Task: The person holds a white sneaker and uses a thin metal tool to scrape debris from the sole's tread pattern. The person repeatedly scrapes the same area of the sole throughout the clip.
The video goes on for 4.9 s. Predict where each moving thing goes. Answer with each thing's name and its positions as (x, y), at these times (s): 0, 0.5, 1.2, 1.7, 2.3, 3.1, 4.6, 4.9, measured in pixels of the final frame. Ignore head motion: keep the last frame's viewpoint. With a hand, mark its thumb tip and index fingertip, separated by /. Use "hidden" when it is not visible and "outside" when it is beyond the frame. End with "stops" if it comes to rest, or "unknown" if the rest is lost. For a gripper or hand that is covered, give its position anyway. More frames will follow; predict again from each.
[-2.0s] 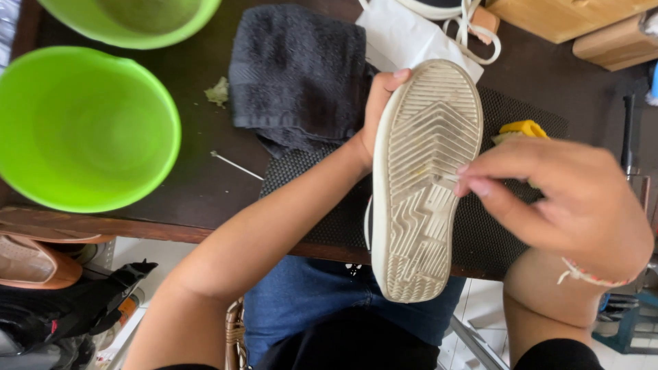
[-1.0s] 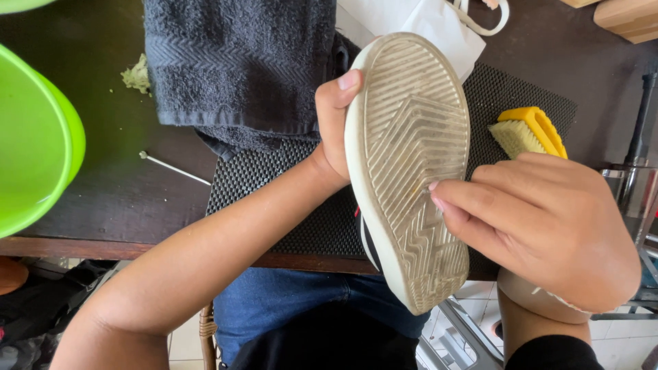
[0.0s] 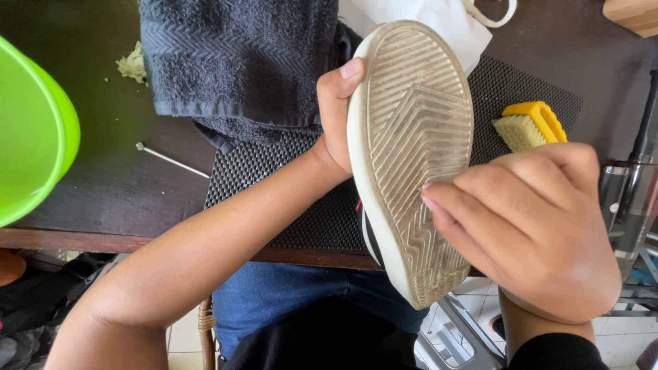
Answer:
thin metal tool: (424, 187) hidden hidden hidden (436, 179) (437, 183) (425, 186) hidden
left hand: (362, 63)/(418, 57) (361, 63)/(419, 57) (359, 63)/(414, 60) (360, 62)/(416, 62) (356, 66)/(412, 62) (359, 70)/(415, 75) (353, 64)/(408, 70) (351, 64)/(407, 68)
right hand: (430, 190)/(436, 200) (429, 201)/(428, 207) (424, 211)/(426, 224) (419, 212)/(426, 216) (441, 189)/(451, 198) (450, 183)/(461, 195) (436, 184)/(437, 187) (432, 197)/(434, 198)

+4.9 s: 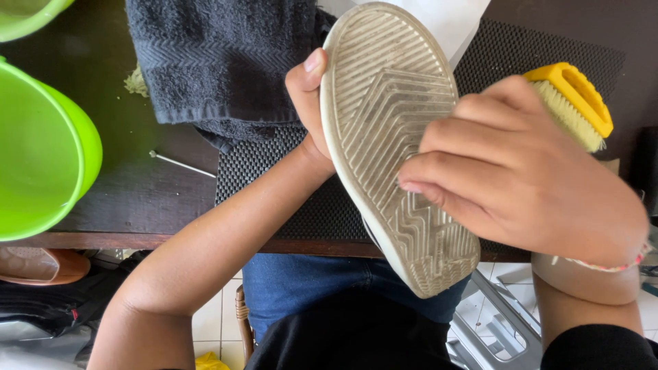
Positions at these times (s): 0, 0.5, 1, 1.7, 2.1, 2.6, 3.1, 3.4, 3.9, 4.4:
thin metal tool: hidden hidden hidden (420, 162) (458, 153) (464, 156) (414, 158) (409, 159) (408, 156) hidden
left hand: (323, 53)/(379, 48) (326, 51)/(377, 45) (326, 53)/(381, 46) (323, 54)/(378, 48) (324, 55)/(375, 34) (332, 58)/(398, 35) (336, 55)/(393, 35) (332, 63)/(376, 40) stops
right hand: (409, 179)/(414, 181) (417, 173)/(419, 179) (418, 185)/(412, 195) (436, 151)/(459, 167) (471, 141)/(502, 165) (473, 149)/(477, 154) (427, 160)/(428, 156) (421, 156)/(427, 165) (418, 158)/(429, 166) (399, 189)/(413, 194)

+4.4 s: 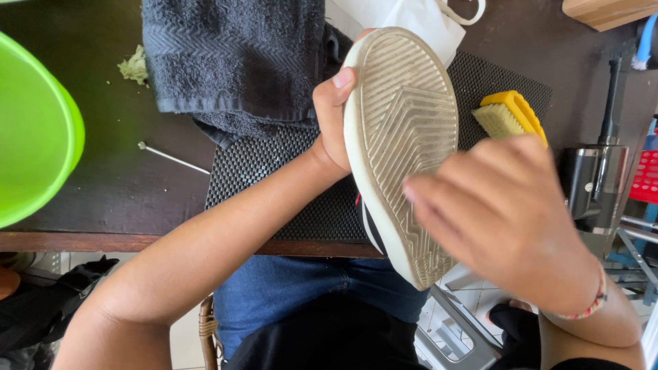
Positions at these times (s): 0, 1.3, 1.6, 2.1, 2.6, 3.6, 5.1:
white sneaker: (403, 159) (402, 161) (402, 161) (404, 159) (402, 161) (402, 159) (411, 171)
left hand: (352, 70)/(390, 53) (351, 70)/(390, 54) (351, 71)/(390, 56) (353, 69)/(392, 55) (351, 69)/(390, 52) (353, 69)/(396, 60) (356, 70)/(411, 66)
right hand: (412, 183)/(423, 188) (404, 201)/(419, 202) (401, 202)/(415, 203) (417, 170)/(433, 177) (401, 197)/(415, 200) (403, 195)/(414, 199) (438, 163)/(450, 175)

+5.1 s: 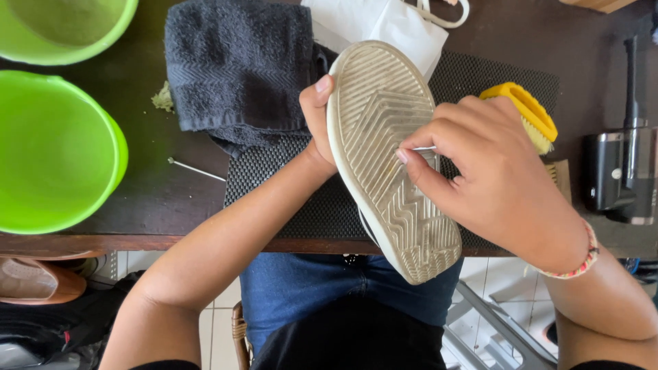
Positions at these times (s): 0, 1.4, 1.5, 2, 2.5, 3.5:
thin metal tool: (423, 149) (444, 98) (443, 97) (446, 83) (451, 69) (438, 77)
left hand: (330, 78)/(378, 69) (334, 64)/(384, 59) (336, 64)/(389, 61) (340, 64)/(400, 63) (344, 60)/(432, 72) (344, 57)/(426, 71)
right hand: (403, 150)/(416, 160) (437, 91)/(434, 92) (432, 92)/(428, 93) (440, 88)/(436, 77) (461, 74)/(446, 71) (447, 82)/(438, 78)

